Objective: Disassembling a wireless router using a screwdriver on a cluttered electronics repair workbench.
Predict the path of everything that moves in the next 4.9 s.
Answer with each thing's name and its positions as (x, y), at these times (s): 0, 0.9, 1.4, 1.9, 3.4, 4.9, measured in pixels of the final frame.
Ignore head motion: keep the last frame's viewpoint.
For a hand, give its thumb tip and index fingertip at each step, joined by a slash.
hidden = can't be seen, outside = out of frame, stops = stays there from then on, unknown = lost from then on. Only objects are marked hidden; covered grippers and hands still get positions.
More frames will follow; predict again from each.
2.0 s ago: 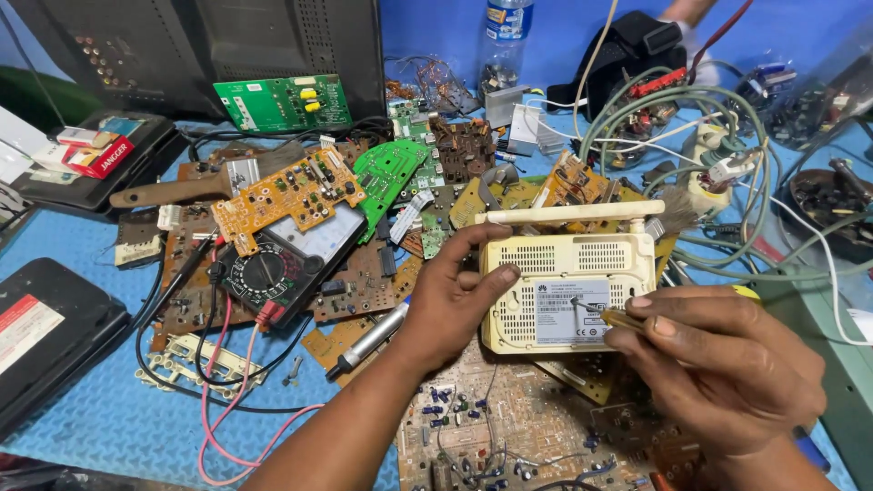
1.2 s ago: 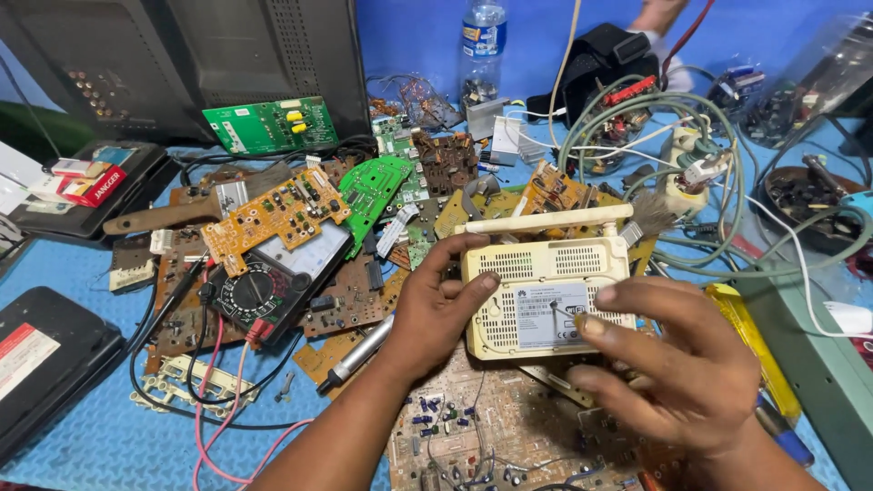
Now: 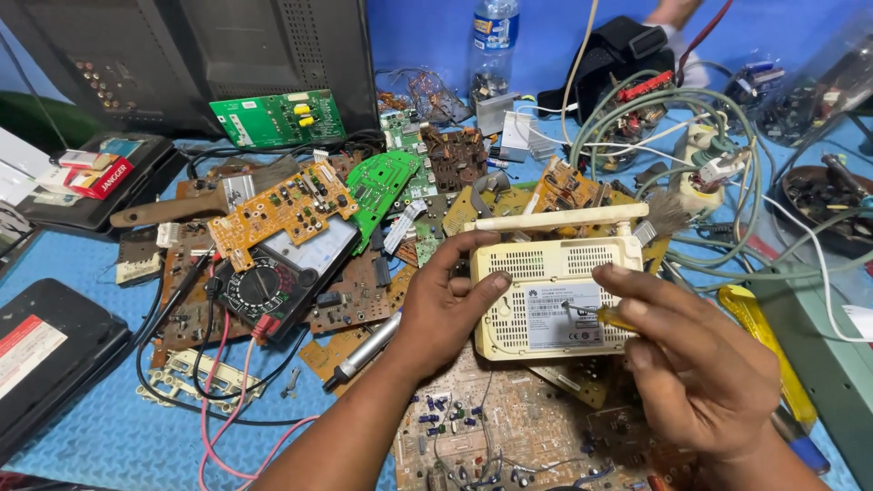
right hand: (640, 345)/(629, 305) (621, 372)/(617, 328) (653, 337)/(626, 309) (607, 342)/(625, 325) (624, 342)/(638, 325) (653, 347)/(645, 321)

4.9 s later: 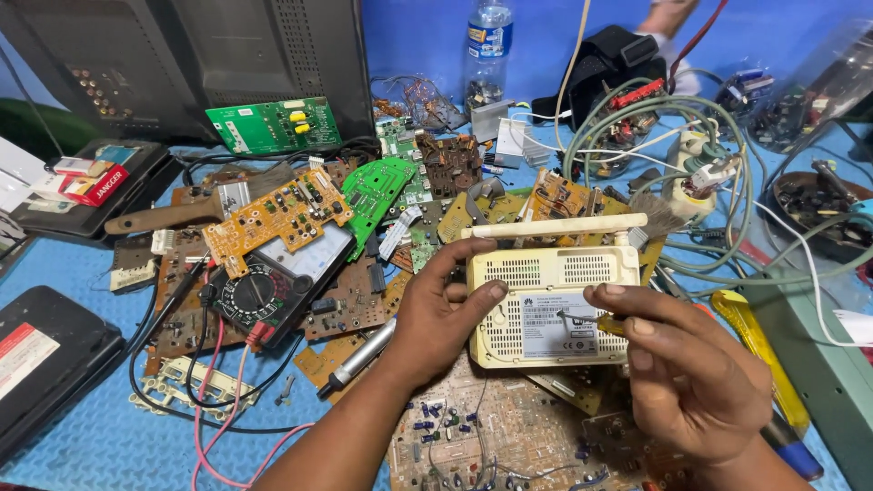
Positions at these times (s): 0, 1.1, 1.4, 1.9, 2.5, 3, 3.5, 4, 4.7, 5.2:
cream wireless router: (554, 301) (535, 260) (544, 236) (480, 287) (481, 301) (501, 317) (480, 311) (581, 241) (539, 239) (543, 243)
screwdriver with dark amber handle: (612, 326) (662, 279) (673, 269) hidden hidden hidden hidden (703, 292) (750, 274) (689, 306)
left hand: (501, 292)/(493, 251) (464, 262)/(448, 218) (449, 251)/(409, 195) (411, 245)/(499, 243) (399, 245)/(480, 243) (359, 307)/(425, 298) (401, 249)/(499, 238) (475, 280)/(474, 231) (498, 291)/(483, 240) (506, 300)/(487, 242)
right hand: (645, 353)/(636, 327) (620, 277)/(616, 247) (619, 270)/(617, 249) (576, 332)/(575, 291) (539, 382)/(552, 293) (541, 362)/(538, 307) (545, 380)/(531, 313) (671, 298)/(641, 283) (790, 261)/(797, 219) (727, 329)/(782, 311)

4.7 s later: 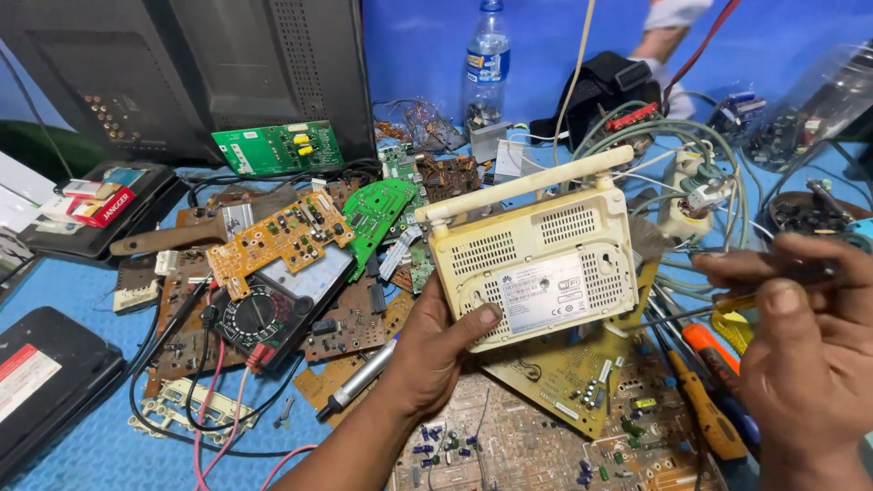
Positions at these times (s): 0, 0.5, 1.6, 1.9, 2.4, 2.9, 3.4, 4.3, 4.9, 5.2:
cream wireless router: (535, 262) (540, 265) (548, 274) (550, 276) (550, 276) (547, 274) (528, 254) (488, 300) (520, 306) (518, 302)
screwdriver with dark amber handle: (743, 299) (682, 332) (645, 349) (640, 346) (640, 349) (655, 342) (767, 340) hidden hidden hidden
left hand: (495, 314)/(480, 262) (503, 322)/(485, 264) (508, 329)/(493, 274) (509, 332)/(497, 277) (511, 332)/(497, 277) (510, 330)/(495, 275) (488, 307)/(470, 260) (420, 268)/(501, 253) (433, 237)/(498, 224) (393, 292)/(441, 282)
right hand: (781, 286)/(787, 244) (720, 355)/(774, 337) (648, 374)/(702, 344) (648, 397)/(694, 371) (636, 374)/(689, 369) (695, 396)/(716, 364) (814, 305)/(850, 231) (576, 359)/(569, 322) (559, 402)/(553, 308) (571, 397)/(570, 276)

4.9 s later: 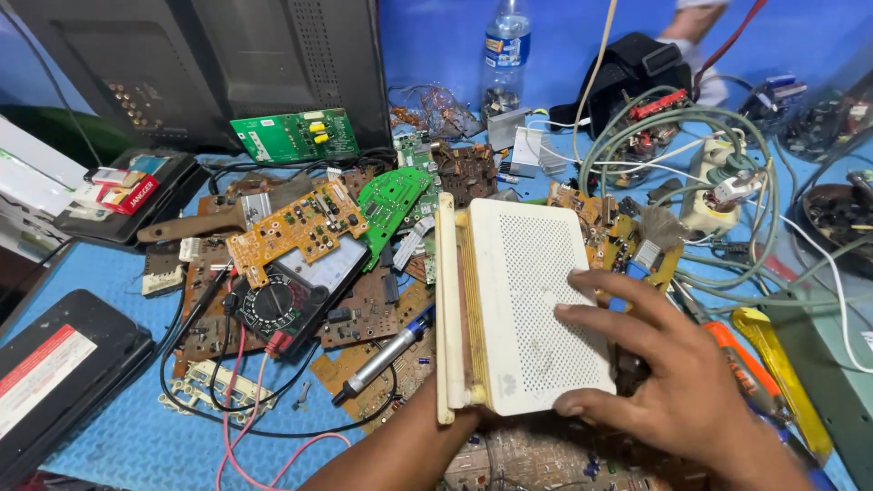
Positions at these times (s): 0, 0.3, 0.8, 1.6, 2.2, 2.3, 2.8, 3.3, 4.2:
cream wireless router: (529, 307) (527, 300) (510, 306) (548, 341) (576, 344) (600, 328) (562, 343) (574, 341) (615, 325)
screwdriver with dark amber handle: hidden hidden hidden hidden hidden (673, 357) (656, 373) (673, 382) hidden
left hand: (442, 233)/(510, 219) (402, 285)/(450, 276) (448, 243)/(518, 233) (507, 362)/(476, 220) (495, 345)/(470, 218) (441, 293)/(457, 212) (384, 285)/(468, 218) (388, 282)/(462, 218) (508, 314)/(515, 243)
right hand: (565, 407)/(563, 312) (579, 401)/(583, 277) (596, 393)/(582, 288) (599, 415)/(571, 287) (634, 394)/(587, 298) (660, 386)/(607, 298) (610, 411)/(595, 299) (620, 424)/(607, 301) (736, 310)/(680, 311)

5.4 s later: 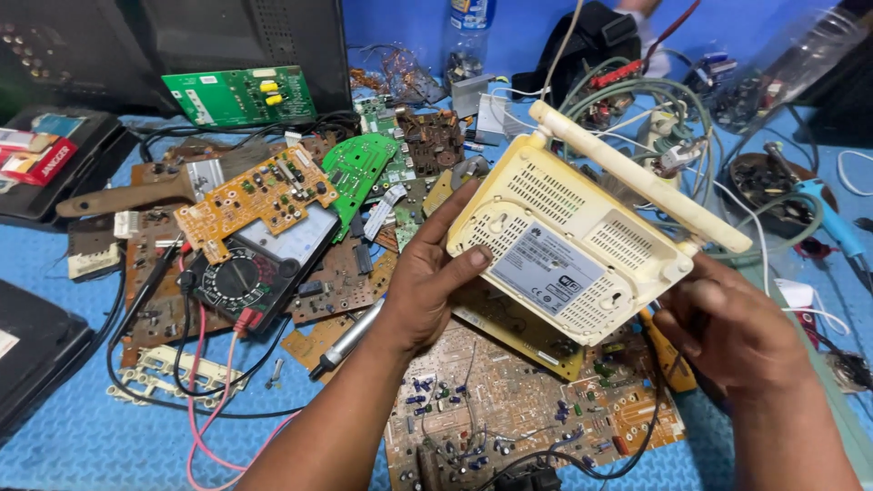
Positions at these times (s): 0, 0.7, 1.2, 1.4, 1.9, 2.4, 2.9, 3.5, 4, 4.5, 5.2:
cream wireless router: (573, 239) (555, 250) (508, 272) (484, 279) (480, 294) (500, 319) (535, 315) (543, 353) (557, 351) (540, 344) (549, 350)
screwdriver with dark amber handle: hidden (691, 304) hidden hidden hidden hidden hidden hidden (681, 362) (751, 353) (798, 391)
left hand: (485, 255)/(472, 188) (480, 243)/(467, 194) (446, 266)/(479, 195) (420, 245)/(481, 228) (371, 231)/(463, 186) (409, 266)/(475, 196) (464, 290)/(500, 211) (562, 337)/(526, 246) (567, 320)/(522, 260) (551, 310)/(496, 260) (544, 305)/(513, 257)
right hand: (701, 293)/(649, 266) (616, 323)/(613, 269) (569, 374)/(560, 304) (554, 368)/(534, 310) (567, 367)/(545, 331) (567, 385)/(566, 279) (572, 393)/(553, 245) (585, 427)/(546, 290) (608, 374)/(579, 333) (721, 313)/(678, 331) (698, 366)/(686, 333)

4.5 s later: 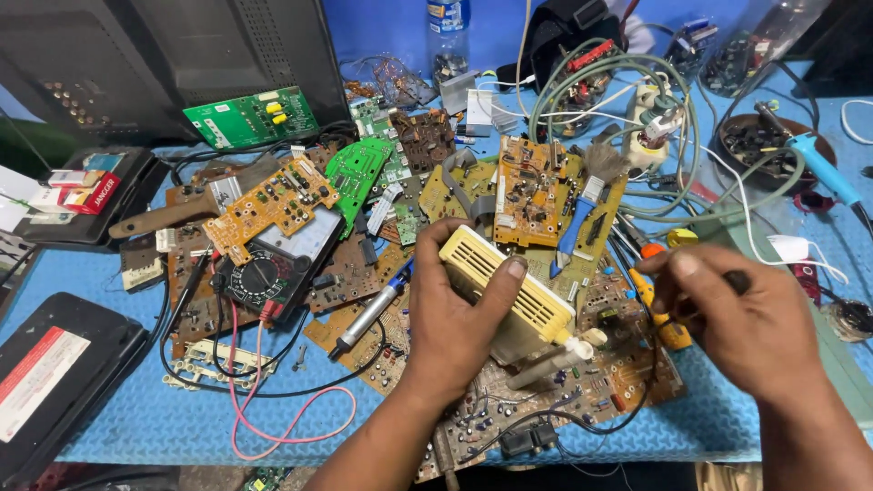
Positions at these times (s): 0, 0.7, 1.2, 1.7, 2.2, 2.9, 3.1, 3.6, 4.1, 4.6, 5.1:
cream wireless router: (511, 300) (515, 302) (507, 301) (509, 300) (511, 297) (461, 317) (419, 326) (459, 324) (489, 296) (516, 268) (533, 287)
screwdriver with dark amber handle: (709, 293) (750, 322) (693, 388) (687, 400) (662, 416) (744, 347) (670, 350) (600, 352) (633, 370) (678, 345) (697, 303)
left hand: (515, 268)/(470, 232) (506, 263)/(480, 226) (500, 269)/(471, 230) (505, 269)/(475, 232) (506, 271)/(477, 231) (437, 264)/(427, 236) (386, 248)/(381, 226) (376, 219)/(389, 223) (377, 216)/(409, 219) (422, 255)/(411, 211) (462, 301)/(438, 228)
right hand: (678, 260)/(647, 282) (661, 309)/(651, 282) (597, 346)/(603, 333) (602, 355)/(600, 343) (586, 367)/(595, 351) (690, 303)/(640, 253) (587, 317)/(568, 312) (545, 392)/(523, 312) (551, 378)/(553, 305) (605, 309)/(602, 279) (631, 273)/(595, 262)

